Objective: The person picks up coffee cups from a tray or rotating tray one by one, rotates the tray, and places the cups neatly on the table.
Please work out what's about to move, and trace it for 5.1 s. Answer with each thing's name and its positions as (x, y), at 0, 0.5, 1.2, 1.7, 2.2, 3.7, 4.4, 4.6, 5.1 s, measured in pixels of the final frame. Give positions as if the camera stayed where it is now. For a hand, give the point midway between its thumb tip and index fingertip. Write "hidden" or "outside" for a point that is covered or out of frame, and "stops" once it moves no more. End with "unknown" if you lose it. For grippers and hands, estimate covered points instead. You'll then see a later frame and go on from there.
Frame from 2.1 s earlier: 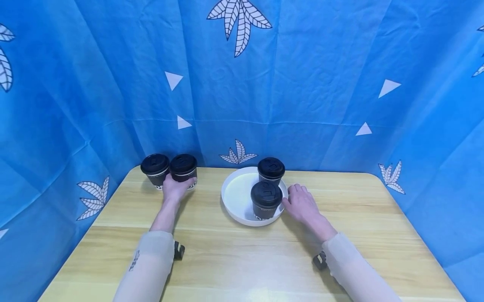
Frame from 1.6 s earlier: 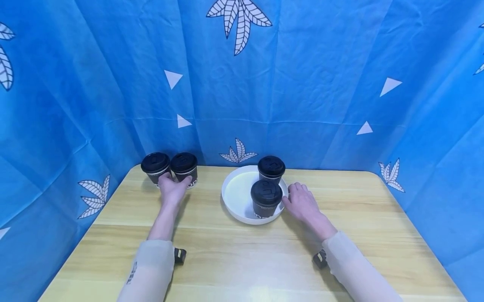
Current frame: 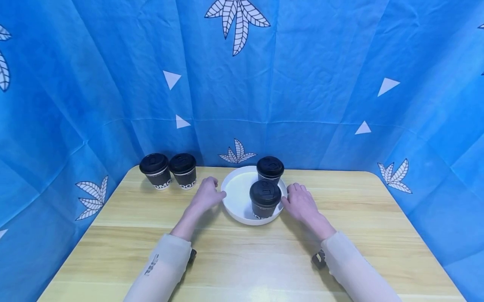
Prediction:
black lidded coffee cup: (265, 199) (264, 199) (263, 199) (261, 200) (259, 200) (253, 199) (251, 200) stops
black lidded coffee cup: (269, 172) (270, 172) (270, 172) (271, 174) (272, 175) (274, 179) stops
right hand: (284, 196) (284, 194) (285, 184) (285, 189) (286, 193) stops

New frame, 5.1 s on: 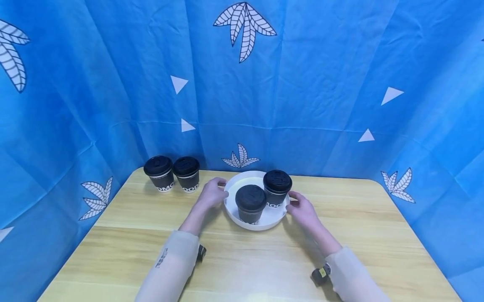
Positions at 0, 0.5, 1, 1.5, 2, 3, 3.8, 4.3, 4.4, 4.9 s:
black lidded coffee cup: (250, 204) (248, 203) (247, 203) (246, 202) (244, 202) (242, 199) (240, 198) stops
black lidded coffee cup: (277, 188) (276, 189) (276, 191) (276, 191) (276, 192) (275, 193) (274, 195) stops

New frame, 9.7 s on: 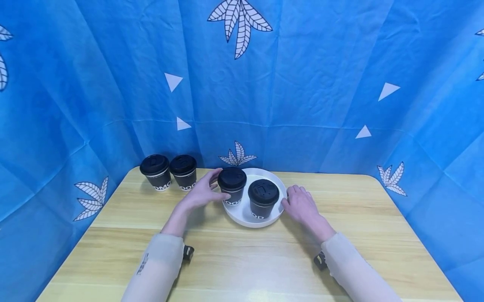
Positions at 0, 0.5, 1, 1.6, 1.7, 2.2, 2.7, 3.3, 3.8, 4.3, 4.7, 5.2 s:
black lidded coffee cup: (232, 186) (232, 186) (232, 186) (230, 181) (228, 180) (214, 182) (195, 184) (167, 186) (148, 189) (142, 194) stops
left hand: (222, 182) (227, 184) (227, 184) (224, 179) (222, 178) (208, 179) (189, 182) (160, 183) (145, 187) (137, 190) (135, 193) (128, 191)

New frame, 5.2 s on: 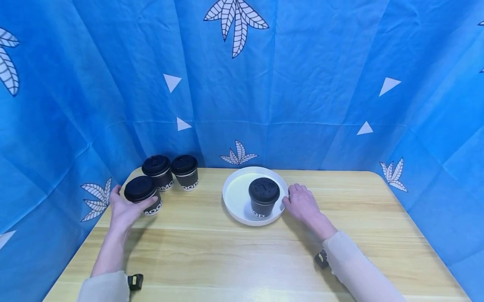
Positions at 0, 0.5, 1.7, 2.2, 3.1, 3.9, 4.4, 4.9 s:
left hand: (131, 191) (129, 175) (207, 173) (219, 188) stops
right hand: (285, 197) (285, 197) (285, 198) (285, 198) (285, 185) (285, 191) stops

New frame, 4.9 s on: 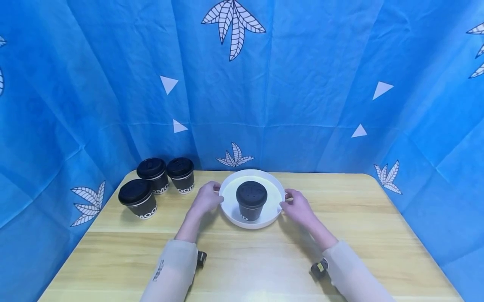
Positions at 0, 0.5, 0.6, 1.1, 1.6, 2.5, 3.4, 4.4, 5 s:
black lidded coffee cup: (251, 200) (250, 200) (249, 200) (247, 200) (245, 199) (241, 198) (239, 196) (237, 194) (236, 193)

